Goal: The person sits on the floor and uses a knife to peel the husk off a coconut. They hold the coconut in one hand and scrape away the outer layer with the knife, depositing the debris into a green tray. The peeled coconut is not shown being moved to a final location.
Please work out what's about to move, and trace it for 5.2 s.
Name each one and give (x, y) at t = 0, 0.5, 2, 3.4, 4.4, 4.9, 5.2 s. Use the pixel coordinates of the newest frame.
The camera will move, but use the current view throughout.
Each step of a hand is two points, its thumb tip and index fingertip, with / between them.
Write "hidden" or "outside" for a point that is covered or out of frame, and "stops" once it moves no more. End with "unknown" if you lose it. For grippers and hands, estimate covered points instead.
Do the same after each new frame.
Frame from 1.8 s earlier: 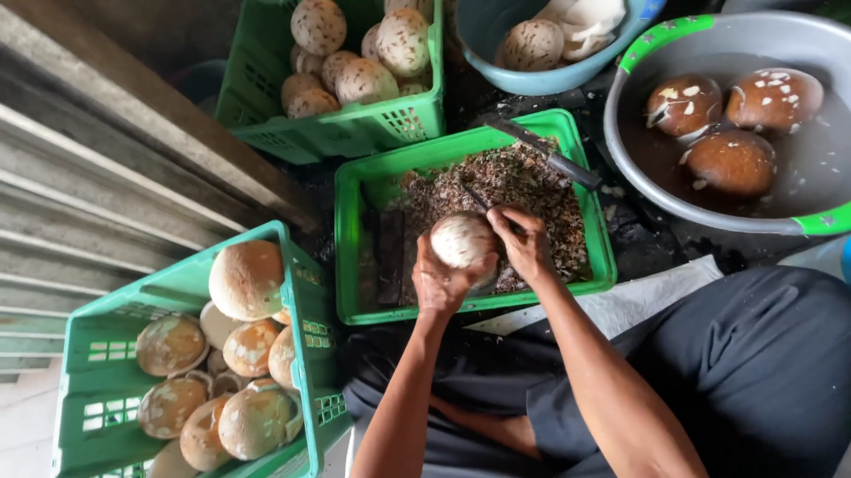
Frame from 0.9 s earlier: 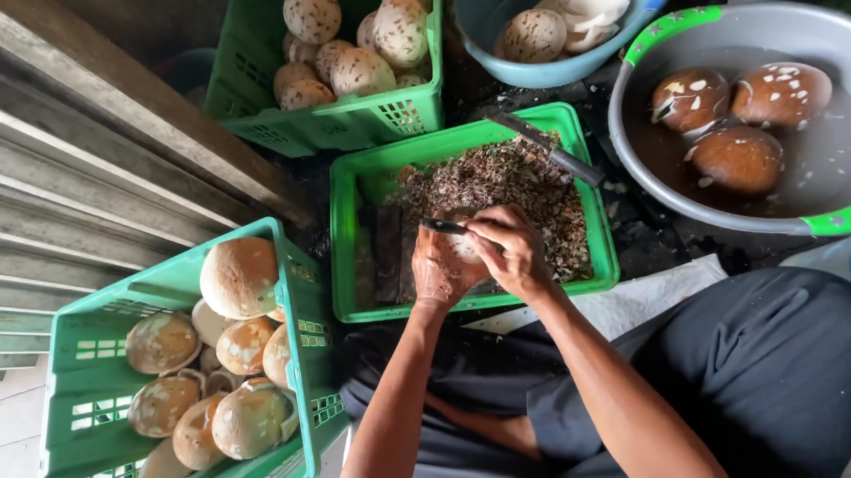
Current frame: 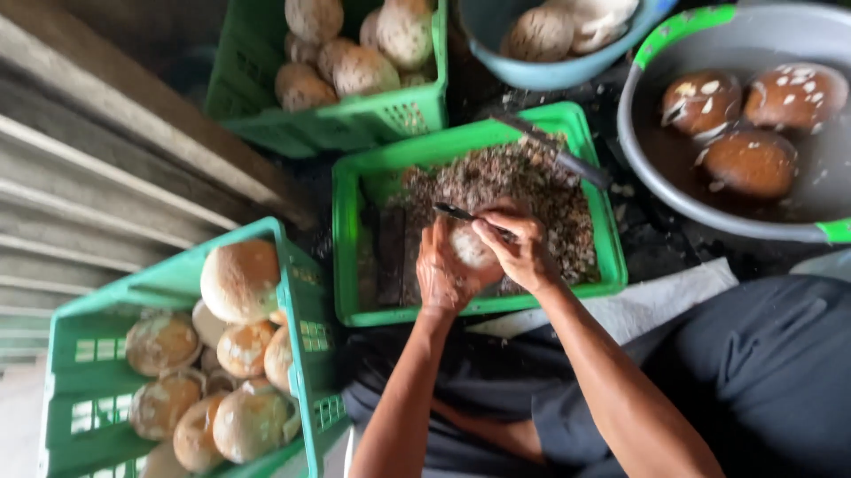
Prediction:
partly peeled coconut: (472, 246) (477, 249) (437, 254) (441, 243) (445, 234) stops
small black peeling knife: (464, 216) (538, 141) (489, 164) (422, 227) hidden hidden hidden
left hand: (506, 272)/(451, 218) (506, 272)/(446, 217) (477, 288)/(418, 218) (470, 258)/(416, 208) (474, 258)/(423, 211) (476, 260)/(418, 212) (478, 266)/(419, 217)
right hand: (470, 222)/(473, 216) (546, 160)/(538, 158) (494, 177)/(490, 177) (440, 231)/(434, 226) (442, 224)/(439, 223) (446, 205)/(448, 204) (437, 201)/(439, 203)

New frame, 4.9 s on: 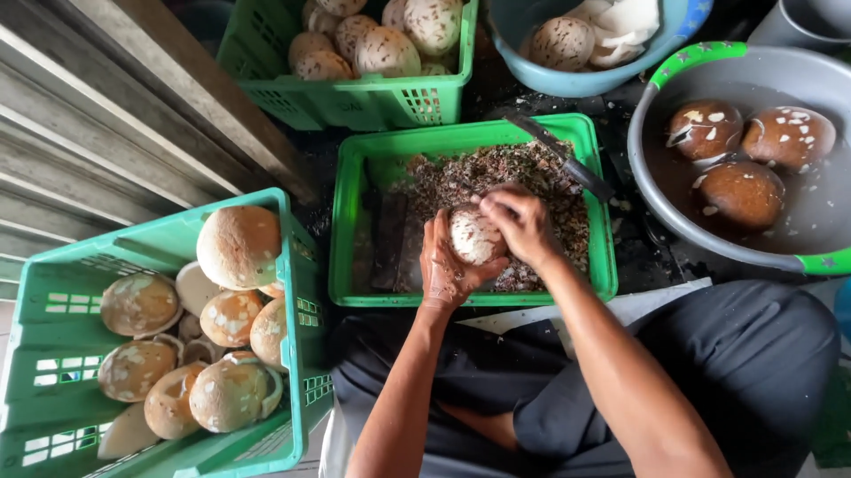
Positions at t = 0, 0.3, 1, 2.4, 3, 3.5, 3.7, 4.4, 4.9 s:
small black peeling knife: hidden hidden (462, 202) (499, 203) stops
right hand: (482, 206)/(482, 205) (476, 201)/(475, 203) (471, 211)/(471, 213) (490, 220)/(490, 212) (493, 221)/(491, 216) (505, 212)/(497, 217) (509, 209)/(495, 211) stops

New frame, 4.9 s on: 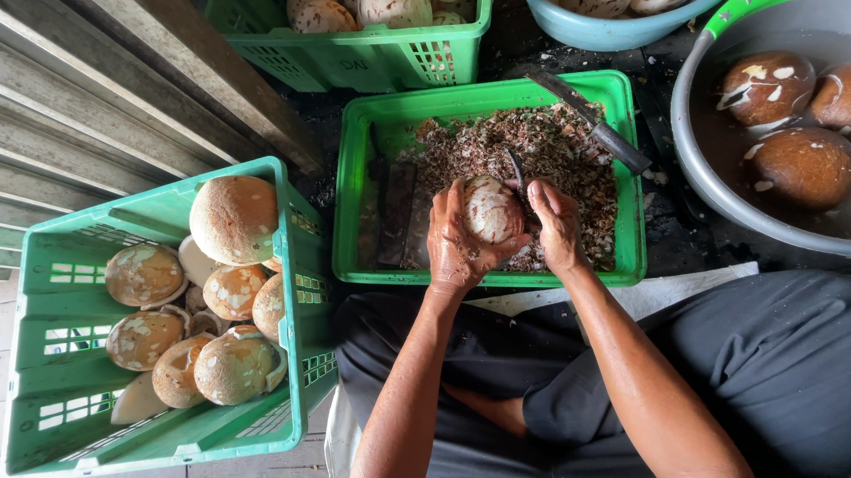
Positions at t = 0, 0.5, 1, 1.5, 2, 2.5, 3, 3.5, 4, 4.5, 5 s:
small black peeling knife: (517, 173) (517, 173) (519, 174) (524, 174) (514, 173) (504, 172) (493, 172) (503, 171) (513, 169) (508, 177) hidden
left hand: (524, 245)/(466, 176) (523, 245)/(464, 177) (524, 245)/(464, 177) (522, 247)/(467, 177) (517, 233)/(474, 180) (518, 242)/(467, 181) (521, 226)/(467, 180) (523, 249)/(472, 182) (532, 247)/(466, 180) (524, 254)/(473, 179) (508, 240)/(461, 187)
right hand: (531, 183)/(510, 181) (534, 184)/(514, 183) (536, 186)/(517, 184) (537, 183)/(520, 183) (481, 198)/(479, 198) (496, 195)/(499, 199) (502, 190)/(505, 190) (513, 186)/(513, 186) (520, 184)/(526, 182) (511, 188)/(513, 190) (516, 206)/(525, 201)

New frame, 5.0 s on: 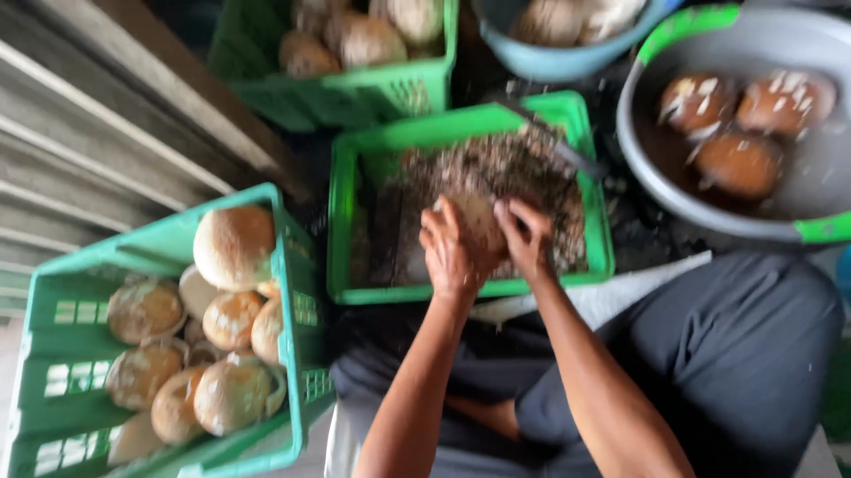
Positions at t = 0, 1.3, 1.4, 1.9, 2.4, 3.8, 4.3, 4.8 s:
partly peeled coconut: (476, 228) (474, 219) (465, 217) (470, 229) (469, 222) (468, 219) (466, 227) (458, 220)
small black peeling knife: hidden (498, 197) (446, 213) (436, 198) hidden hidden hidden (434, 218)
left hand: (487, 241)/(441, 195) (507, 258)/(444, 183) (494, 244)/(448, 190) (494, 250)/(450, 188) (491, 250)/(451, 187) (487, 242)/(444, 189) (489, 248)/(441, 195) (486, 227)/(443, 191)
right hand: (491, 209)/(499, 204) (502, 207)/(500, 206) (471, 222)/(467, 216) (453, 202)/(451, 205) (461, 193)/(461, 190) (478, 200)/(478, 199) (468, 213)/(475, 208) (455, 224)/(453, 217)

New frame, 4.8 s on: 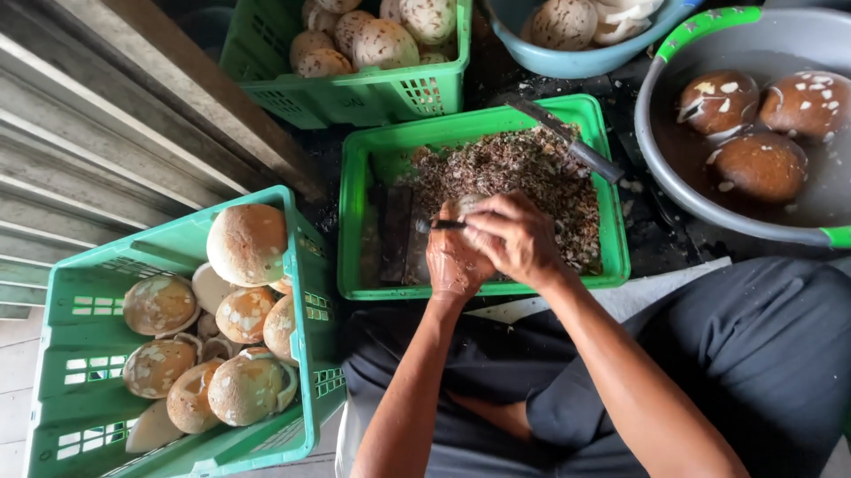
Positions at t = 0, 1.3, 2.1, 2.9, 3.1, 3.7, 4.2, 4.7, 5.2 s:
small black peeling knife: (448, 224) hidden (488, 207) (469, 219) (479, 181) (450, 220) (524, 187) (521, 186) (513, 185)
left hand: (500, 233)/(457, 197) (510, 244)/(456, 201) (513, 256)/(448, 200) (506, 248)/(453, 195) (514, 250)/(459, 196) (507, 244)/(461, 199) (492, 271)/(477, 198) (500, 266)/(465, 190) (509, 257)/(469, 194)
right hand: (469, 230)/(467, 224) (489, 197)/(496, 192) (497, 220)/(495, 215) (486, 229)/(483, 224) (494, 193)/(493, 192) (470, 230)/(468, 226) (533, 201)/(532, 205) (524, 205)/(520, 200) (494, 183)/(492, 187)

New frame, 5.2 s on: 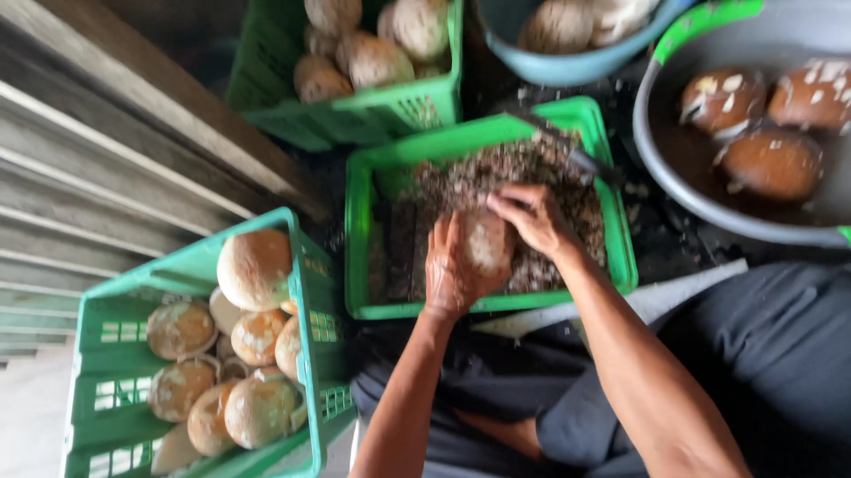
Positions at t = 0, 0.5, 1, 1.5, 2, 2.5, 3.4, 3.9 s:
small black peeling knife: (508, 197) (501, 196) (493, 194) (462, 191) (468, 198) (498, 207) (470, 190) (468, 188)
left hand: (507, 270)/(464, 209) (505, 271)/(462, 205) (505, 267)/(453, 214) (515, 264)/(456, 211) (511, 260)/(456, 218) (510, 266)/(446, 202) (509, 272)/(463, 216) (511, 257)/(458, 207)
right hand: (486, 198)/(486, 201) (489, 195)/(489, 201) (501, 202)/(497, 207) (476, 201)/(474, 200) (482, 212)/(483, 209) (500, 220)/(501, 214) (485, 205)/(488, 205) (474, 200)/(479, 198)

